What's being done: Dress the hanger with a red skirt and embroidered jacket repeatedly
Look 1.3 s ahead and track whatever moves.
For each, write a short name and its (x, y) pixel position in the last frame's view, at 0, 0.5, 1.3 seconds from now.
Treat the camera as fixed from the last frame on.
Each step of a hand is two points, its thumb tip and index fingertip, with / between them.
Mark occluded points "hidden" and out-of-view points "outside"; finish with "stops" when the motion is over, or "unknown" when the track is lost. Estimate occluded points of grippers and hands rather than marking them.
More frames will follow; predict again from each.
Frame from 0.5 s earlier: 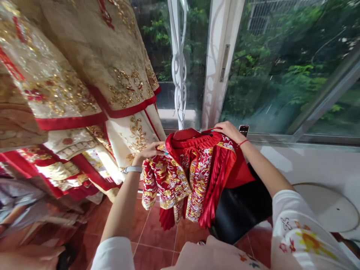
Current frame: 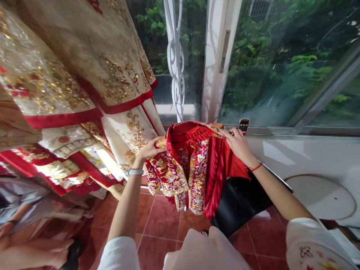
red embroidered jacket: (177, 167) (184, 170) (184, 161)
left hand: (168, 149)/(167, 140) (166, 146)/(161, 145) (177, 152)/(168, 140)
right hand: (226, 138)/(220, 132) (218, 150)/(211, 141) (195, 154)/(203, 141)

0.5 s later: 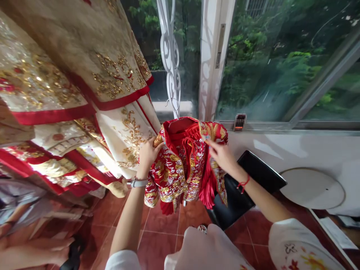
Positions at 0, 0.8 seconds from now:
red embroidered jacket: (181, 165) (181, 156)
left hand: (162, 141)/(158, 141) (174, 147)/(165, 136)
right hand: (213, 145)/(207, 136) (192, 150)/(200, 137)

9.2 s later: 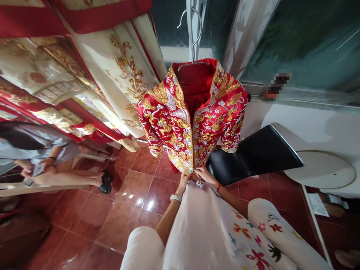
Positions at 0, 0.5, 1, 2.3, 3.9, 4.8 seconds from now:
left hand: (192, 172)/(192, 173) (193, 170)/(193, 172) (189, 170)/(186, 170) (191, 147)/(191, 147) (138, 110)/(125, 106) unknown
right hand: (193, 172)/(198, 176) (191, 165)/(198, 168) (192, 161)/(197, 166) (190, 130)/(197, 137) (237, 87)/(236, 80) (190, 104)/(196, 112)

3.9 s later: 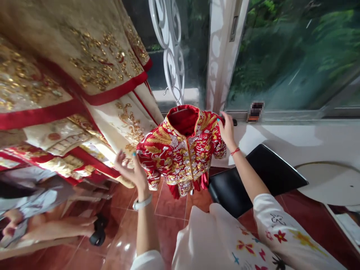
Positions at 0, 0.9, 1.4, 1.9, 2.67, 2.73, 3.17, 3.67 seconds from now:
red embroidered jacket: (184, 150) (185, 156) (188, 157) (189, 159) (186, 153) stops
right hand: (219, 122)/(217, 117) (182, 141)/(188, 147) (187, 143)/(189, 147) (183, 140)/(185, 148) (185, 143)/(186, 144) (185, 143)/(185, 144) (186, 155)/(189, 162) (201, 174)/(208, 167)

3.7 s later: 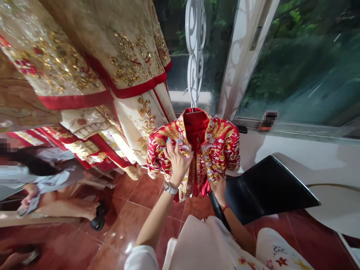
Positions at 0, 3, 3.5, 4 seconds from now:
red embroidered jacket: (194, 152) (280, 196) stops
red pleated skirt: (197, 173) (195, 154) (198, 154) (197, 159)
left hand: (189, 151)/(178, 141) (199, 210)/(201, 211) (194, 161)/(191, 154) (193, 153)/(192, 155)
right hand: (205, 175)/(212, 170) (211, 152)/(209, 144) (190, 187)/(189, 194) (197, 154)/(198, 159)

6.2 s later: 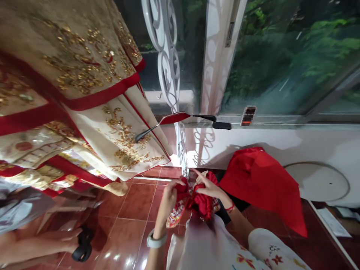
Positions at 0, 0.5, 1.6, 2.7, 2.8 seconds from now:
red pleated skirt: (194, 199) (204, 213) (172, 172) (188, 175) (189, 175)
left hand: (174, 192)/(182, 186) (187, 206)/(197, 199) (119, 171)/(128, 155) (150, 141)/(154, 136) (150, 142)/(154, 138)
right hand: (198, 190)/(191, 176) (202, 196)/(198, 190) (202, 133)/(203, 120) (220, 137)/(217, 126) (223, 136)/(223, 128)

